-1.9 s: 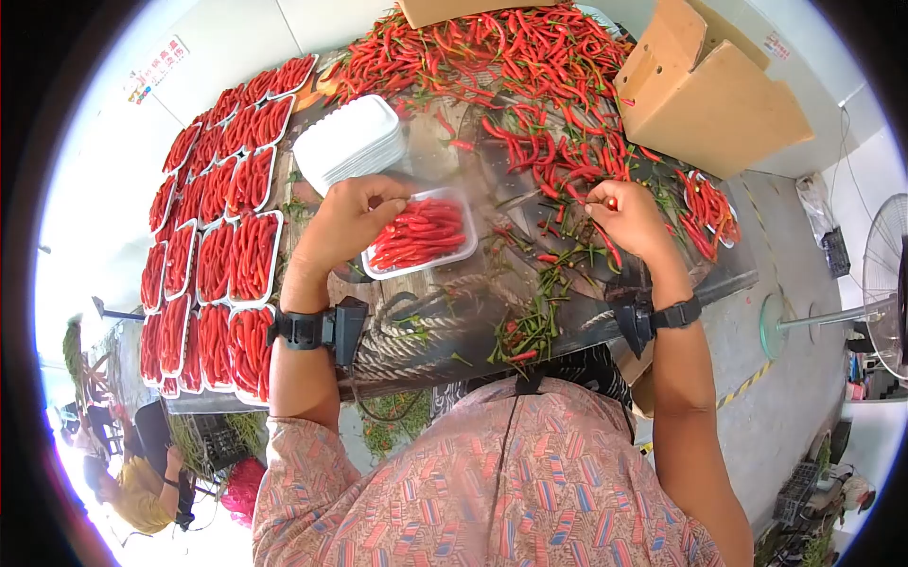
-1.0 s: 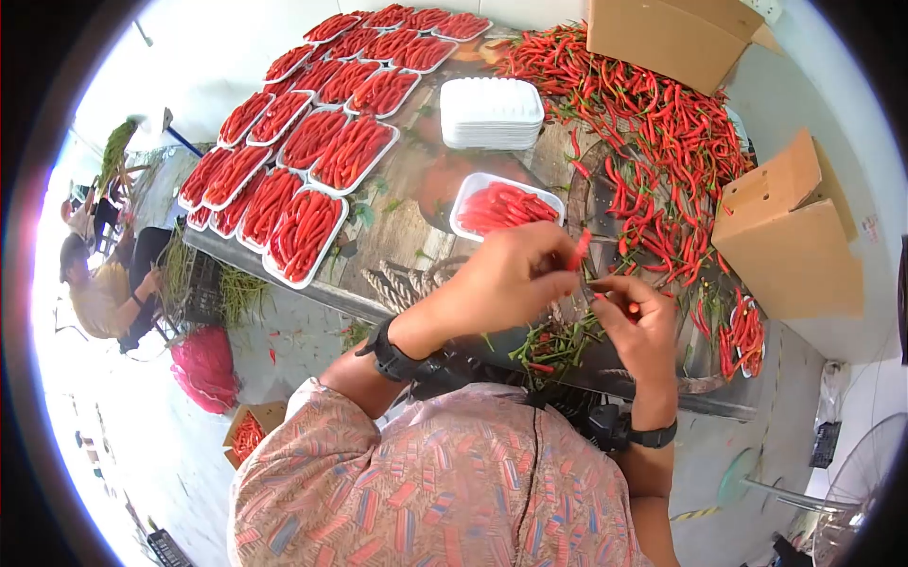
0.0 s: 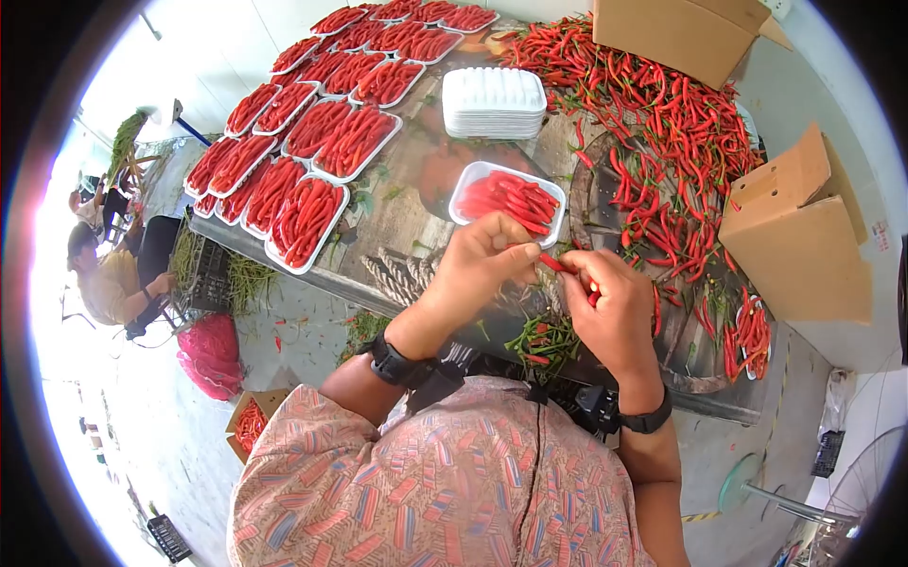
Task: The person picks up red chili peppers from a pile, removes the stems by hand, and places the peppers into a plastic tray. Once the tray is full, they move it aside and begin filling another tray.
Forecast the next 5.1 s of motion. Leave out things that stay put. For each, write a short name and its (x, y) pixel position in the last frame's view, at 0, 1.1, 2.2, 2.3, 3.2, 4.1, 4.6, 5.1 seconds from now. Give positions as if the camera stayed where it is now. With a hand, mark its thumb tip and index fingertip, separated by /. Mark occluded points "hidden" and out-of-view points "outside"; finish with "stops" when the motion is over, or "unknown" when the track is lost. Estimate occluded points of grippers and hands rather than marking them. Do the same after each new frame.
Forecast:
red chili pepper: hidden hidden (624, 240) (621, 238) (552, 226) hidden hidden hidden
left hand: (535, 250)/(528, 247) (491, 203)/(496, 196) (520, 221)/(524, 209) (531, 226)/(533, 218) (556, 236)/(553, 237) (477, 208)/(489, 194) (488, 220)/(500, 212) (481, 221)/(489, 213)
right hand: (571, 275)/(571, 262) (540, 221)/(541, 212) (626, 252)/(638, 254) (625, 254)/(636, 256) (559, 267)/(564, 259) (576, 256)/(571, 274) (580, 253)/(565, 272) (555, 262)/(546, 275)

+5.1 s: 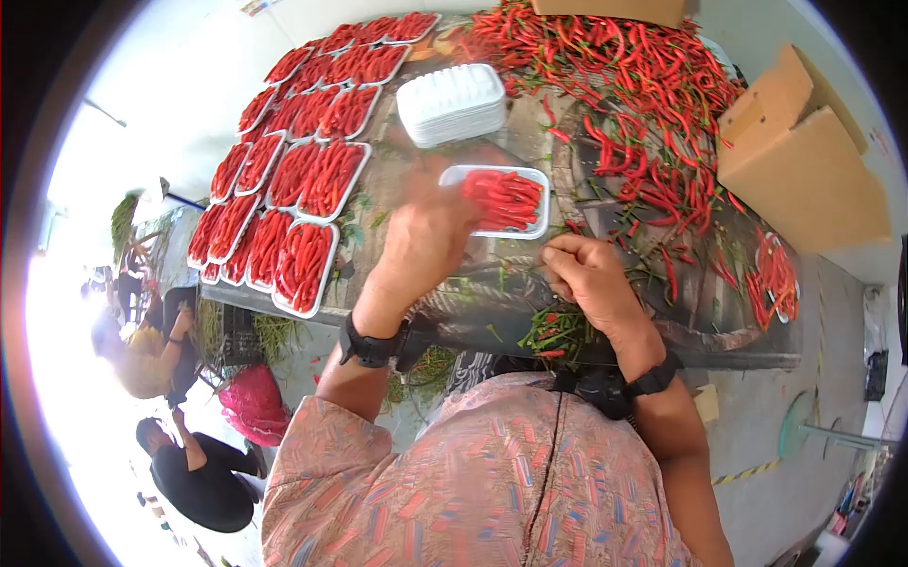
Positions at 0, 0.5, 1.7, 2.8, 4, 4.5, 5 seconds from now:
red chili pepper: hidden (668, 265) (618, 243) hidden hidden hidden hidden
handful of red chili peppers: hidden hidden (648, 276) (668, 278) (684, 289) (725, 306) (717, 301)
left hand: (464, 227)/(469, 216) (488, 237)/(490, 220) (593, 273)/(600, 259) (616, 282)/(619, 269) (663, 265)/(661, 261) (681, 258)/(670, 240) (681, 265)/(679, 256)
right hand: (546, 250)/(541, 265) (681, 279)/(688, 278) (610, 273)/(613, 263) (642, 261)/(639, 257) (701, 258)/(681, 261) (741, 283)/(730, 287) (723, 278)/(718, 270)

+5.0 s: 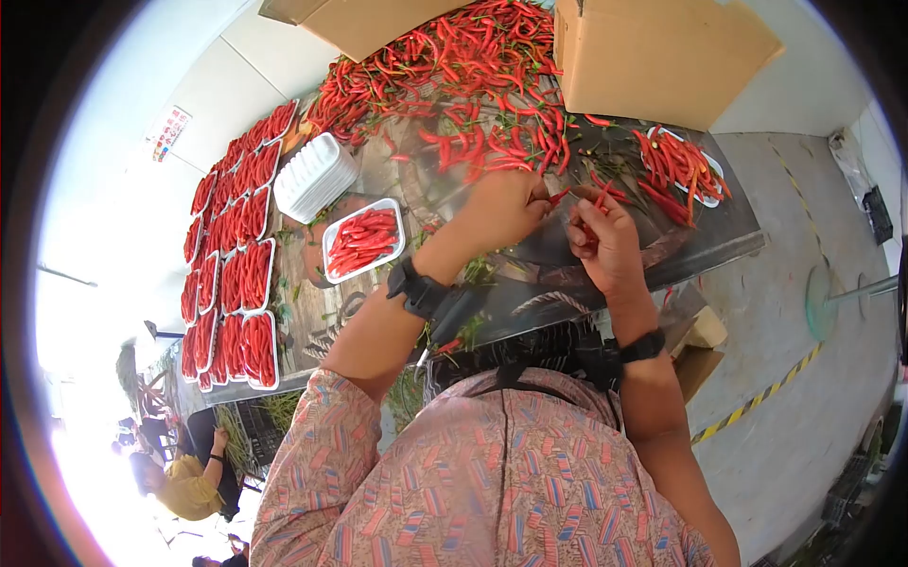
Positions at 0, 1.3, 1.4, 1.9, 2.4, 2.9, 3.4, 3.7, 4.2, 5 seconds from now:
handful of red chili peppers: (593, 224) (586, 223) (586, 225) (576, 216) (581, 219) (583, 224) (584, 226) (559, 225) (444, 270) (399, 238)
pile of green chili stems: (475, 291) (467, 318) (469, 331) hidden hidden hidden hidden hidden hidden hidden
left hand: (544, 210)/(540, 202) (475, 299)/(477, 285) (462, 323)/(462, 310) (448, 266)/(456, 244) (469, 259)/(479, 235) (467, 264)/(475, 245) (456, 310)/(458, 271) (446, 336)/(440, 322) (425, 305)/(425, 268) (356, 290)/(349, 275)
right hand: (584, 198)/(578, 194) (588, 198)/(579, 200) (586, 200)/(578, 200) (585, 199)/(576, 200) (580, 201)/(573, 203) (583, 203)/(575, 203) (583, 200)/(573, 199) (554, 213)/(549, 217) (431, 289)/(428, 284) (393, 254)/(395, 243)

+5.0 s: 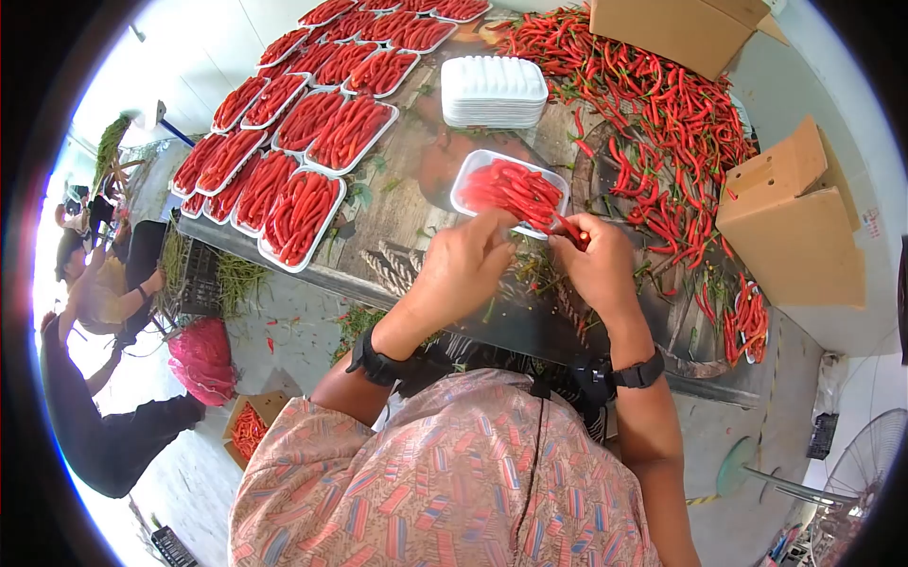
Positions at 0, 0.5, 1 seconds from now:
left hand: (504, 246)/(506, 226) (504, 255)/(509, 234) (519, 312)/(513, 304)
right hand: (556, 238)/(560, 229) (595, 228)/(594, 229) (691, 330)/(695, 324)

